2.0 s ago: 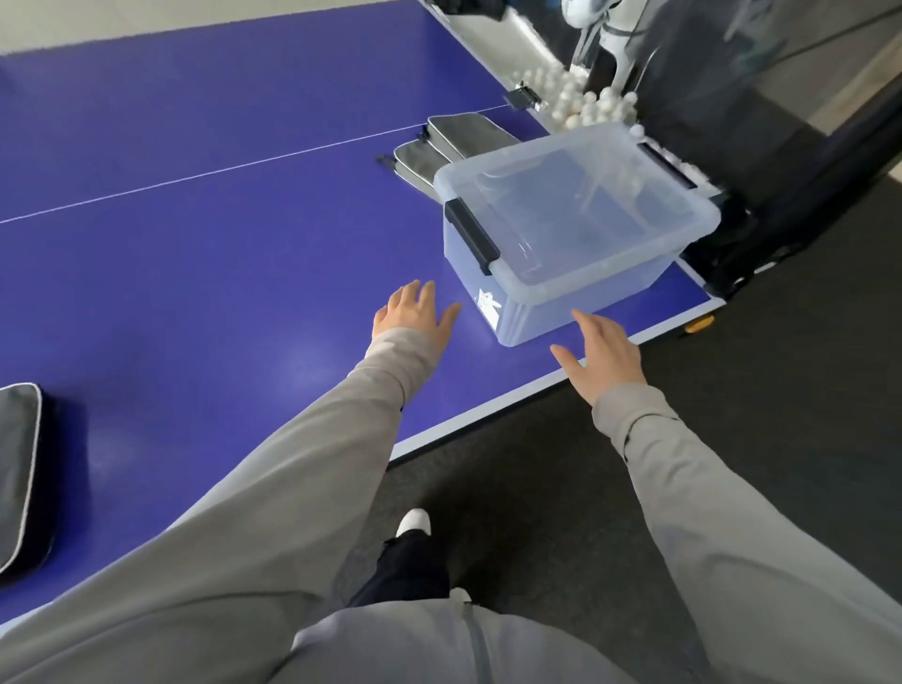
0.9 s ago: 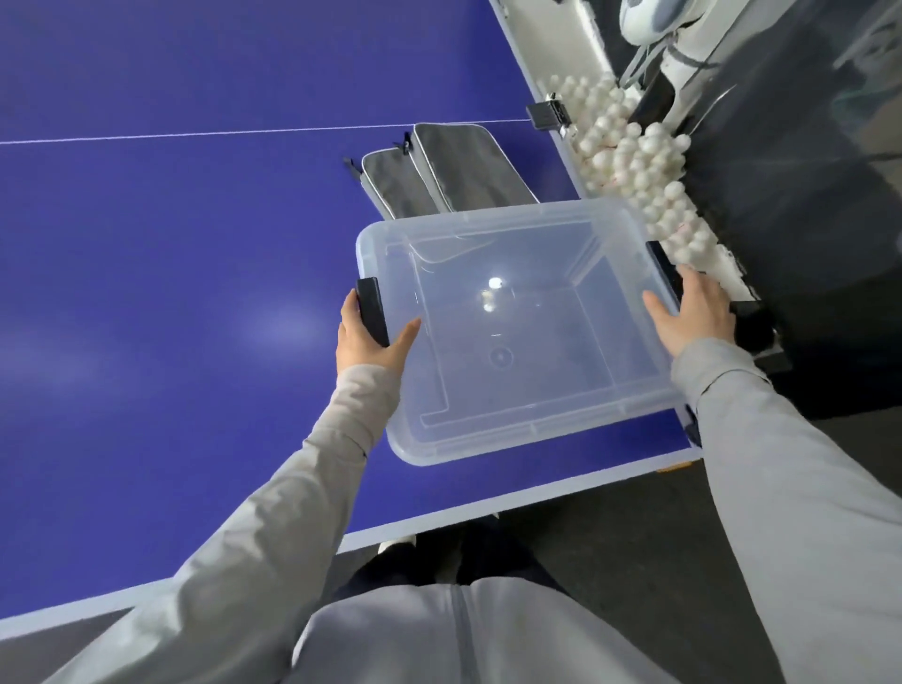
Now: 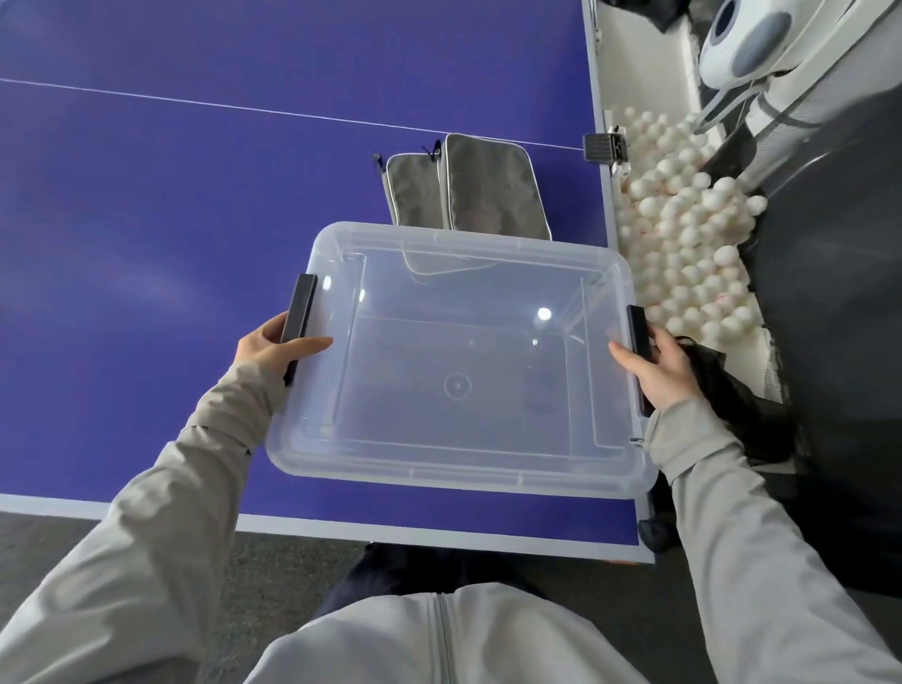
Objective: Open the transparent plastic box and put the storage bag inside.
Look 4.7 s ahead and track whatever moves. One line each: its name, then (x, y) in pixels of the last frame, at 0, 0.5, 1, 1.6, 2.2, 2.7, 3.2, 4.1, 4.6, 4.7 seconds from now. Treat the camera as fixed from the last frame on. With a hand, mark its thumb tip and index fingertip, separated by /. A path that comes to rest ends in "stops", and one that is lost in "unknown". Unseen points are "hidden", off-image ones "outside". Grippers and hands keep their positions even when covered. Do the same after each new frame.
transparent plastic box lid: (467, 355) (467, 355) (467, 355) (473, 361) (465, 320) (359, 222) (178, 128) (231, 202) stops
left hand: (330, 344)/(321, 316) (321, 338)/(316, 321) (314, 337)/(306, 312) (326, 380)/(299, 352) (320, 358)/(262, 303) (206, 258)/(154, 222) (31, 146)/(8, 125) (147, 214)/(121, 199) (149, 220)/(117, 199) (147, 227)/(115, 204)
right hand: (609, 344)/(623, 323) (620, 345)/(621, 328) (635, 359)/(650, 339) (607, 391)/(630, 370) (609, 356)/(645, 327) (506, 252)/(546, 233) (308, 165)/(362, 156) (308, 230)/(346, 225) (303, 235)/(342, 223) (299, 241)/(340, 226)

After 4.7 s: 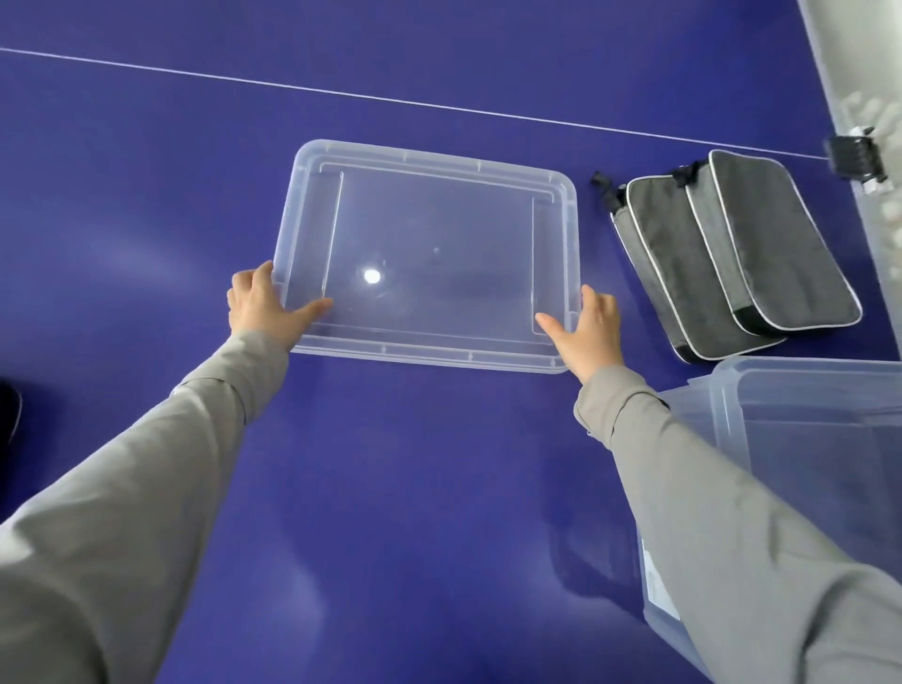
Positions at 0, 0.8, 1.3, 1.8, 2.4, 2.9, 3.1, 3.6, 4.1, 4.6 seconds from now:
gray zippered storage bag: outside outside outside outside outside outside (19, 572) outside outside outside
left hand: (329, 299)/(271, 262) (117, 662)/(10, 658) outside outside outside outside outside/(20, 601) outside outside (838, 643)/(801, 578)
right hand: (540, 314)/(584, 286) (415, 522)/(450, 444) (81, 556)/(161, 472) outside outside outside/(106, 571) outside/(186, 630) outside outside outside

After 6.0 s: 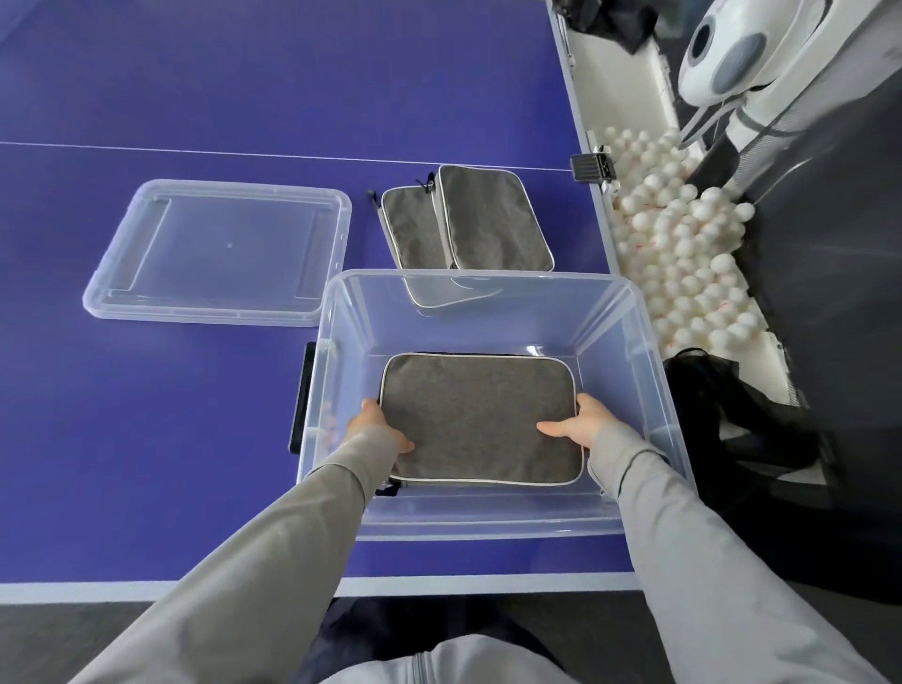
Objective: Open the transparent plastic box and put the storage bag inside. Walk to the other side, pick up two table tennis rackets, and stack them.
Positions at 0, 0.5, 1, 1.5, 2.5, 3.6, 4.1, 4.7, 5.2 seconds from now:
left hand: (413, 443)/(382, 413) (414, 448)/(381, 415) (430, 402)/(405, 354) (278, 376)/(247, 334) outside outside outside outside outside
right hand: (533, 432)/(555, 413) (533, 433)/(559, 410) (537, 382)/(558, 357) (362, 346)/(373, 306) outside/(5, 653) outside outside outside outside

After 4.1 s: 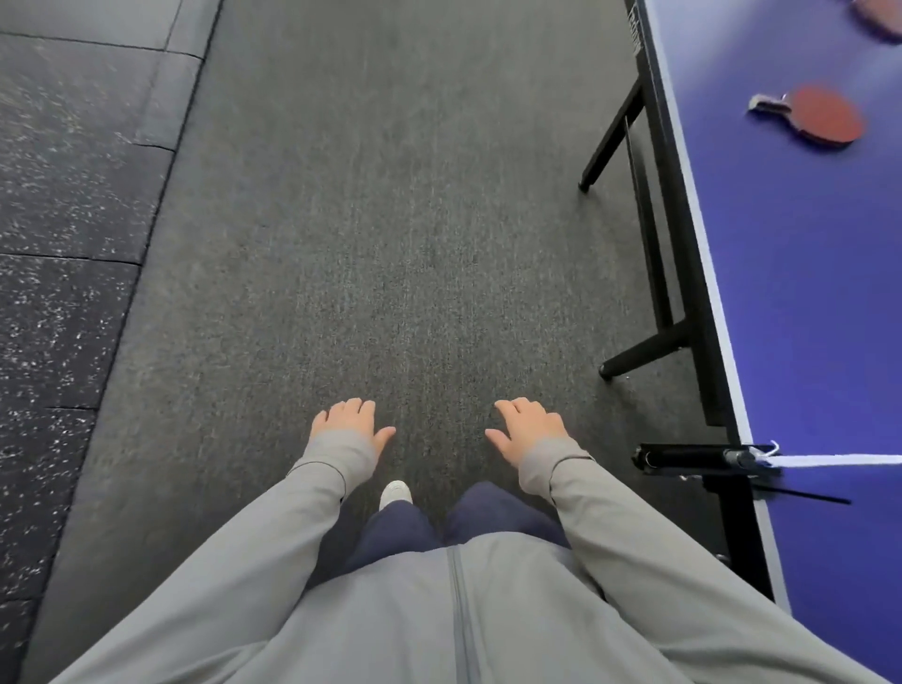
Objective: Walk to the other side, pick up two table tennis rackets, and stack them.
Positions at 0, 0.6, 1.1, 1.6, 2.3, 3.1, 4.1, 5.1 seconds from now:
red racket with gray-black handle: (817, 114) (817, 114) (817, 114) (817, 114) (817, 114) (822, 124) (846, 165) (813, 184)
red racket with red-striped handle: outside outside outside outside outside outside outside (837, 173)
left hand: (390, 422)/(369, 401) (463, 259)/(445, 245) (571, 166)/(566, 155) (705, 119)/(707, 111) (762, 119)/(760, 97) (779, 135)/(781, 130) (793, 175)/(799, 163) (742, 172)/(766, 191)
right hand: (488, 426)/(499, 403) (563, 298)/(576, 292) (628, 231)/(646, 240) (734, 207)/(752, 225) (880, 252)/(897, 272) outside (841, 224)/(843, 233) (781, 167)/(780, 186)

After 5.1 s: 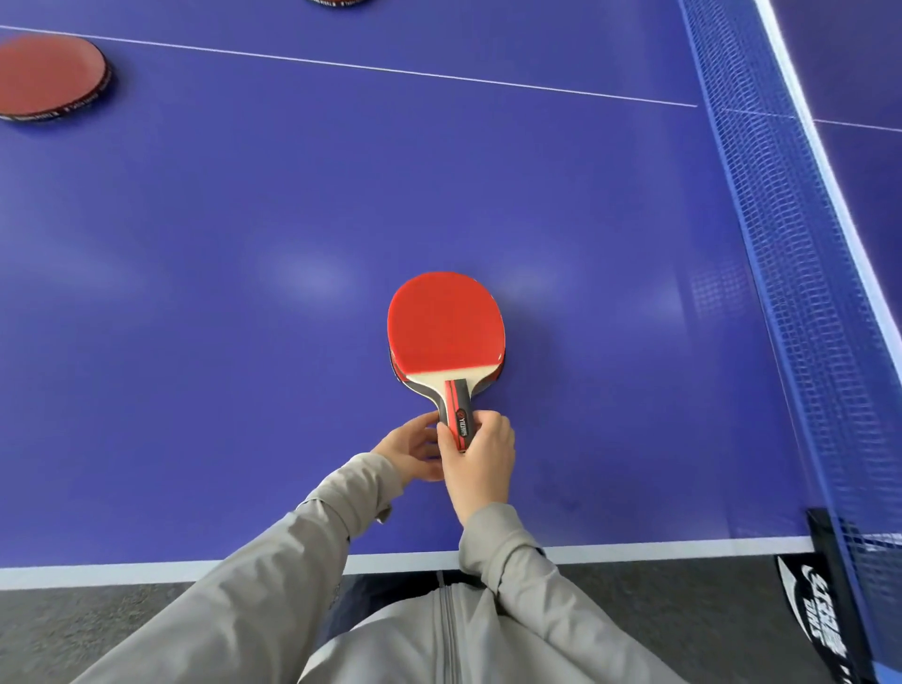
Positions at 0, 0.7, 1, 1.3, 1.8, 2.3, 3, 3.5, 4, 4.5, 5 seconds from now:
red racket with gray-black handle: (445, 353) (435, 350) (458, 350) (565, 398) outside outside outside outside outside outside (884, 392)
red racket with red-striped handle: (447, 333) (437, 329) (459, 332) (564, 377) (762, 631) outside outside outside outside (856, 393) (795, 371)
left hand: (443, 478)/(452, 420) (453, 404)/(439, 423) (471, 415)/(457, 432) (551, 483)/(534, 488) outside outside outside outside outside outside outside
right hand: (442, 423)/(467, 422) (534, 466)/(557, 430) (607, 540)/(639, 517) (644, 657)/(671, 640) outside outside outside outside outside outside outside

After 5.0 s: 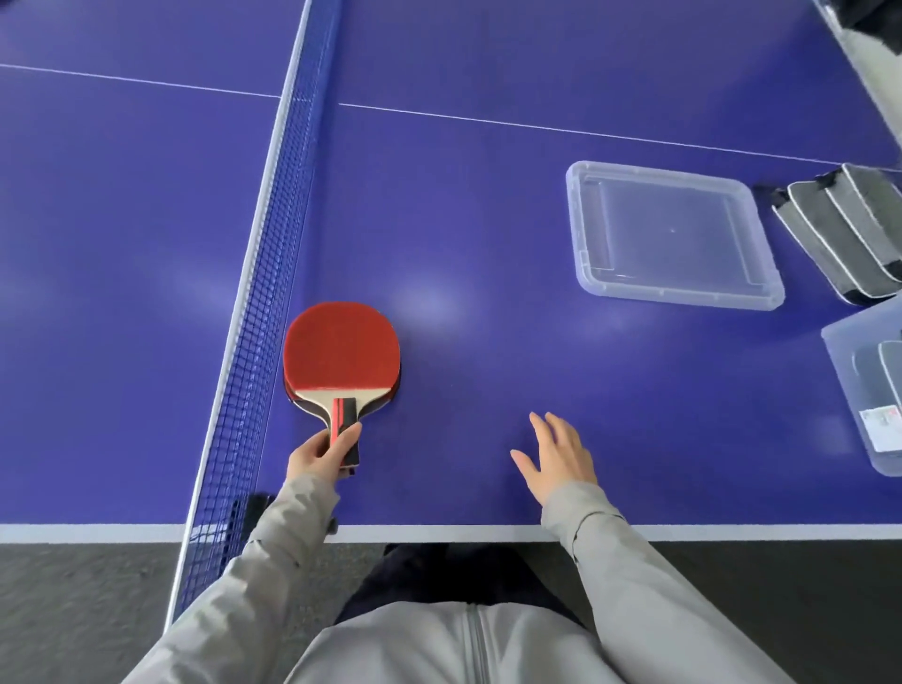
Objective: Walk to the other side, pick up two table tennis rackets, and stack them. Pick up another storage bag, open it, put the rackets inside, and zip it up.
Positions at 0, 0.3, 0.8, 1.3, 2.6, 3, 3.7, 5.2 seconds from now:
left hand: (361, 425)/(356, 442) (348, 433)/(346, 439) (342, 438)/(339, 441) (357, 461)/(306, 448) (750, 431)/(727, 375) outside outside outside
right hand: (517, 445)/(537, 409) (516, 447)/(534, 407) (515, 459)/(528, 415) (514, 466)/(530, 416) (870, 510)/outside outside outside outside

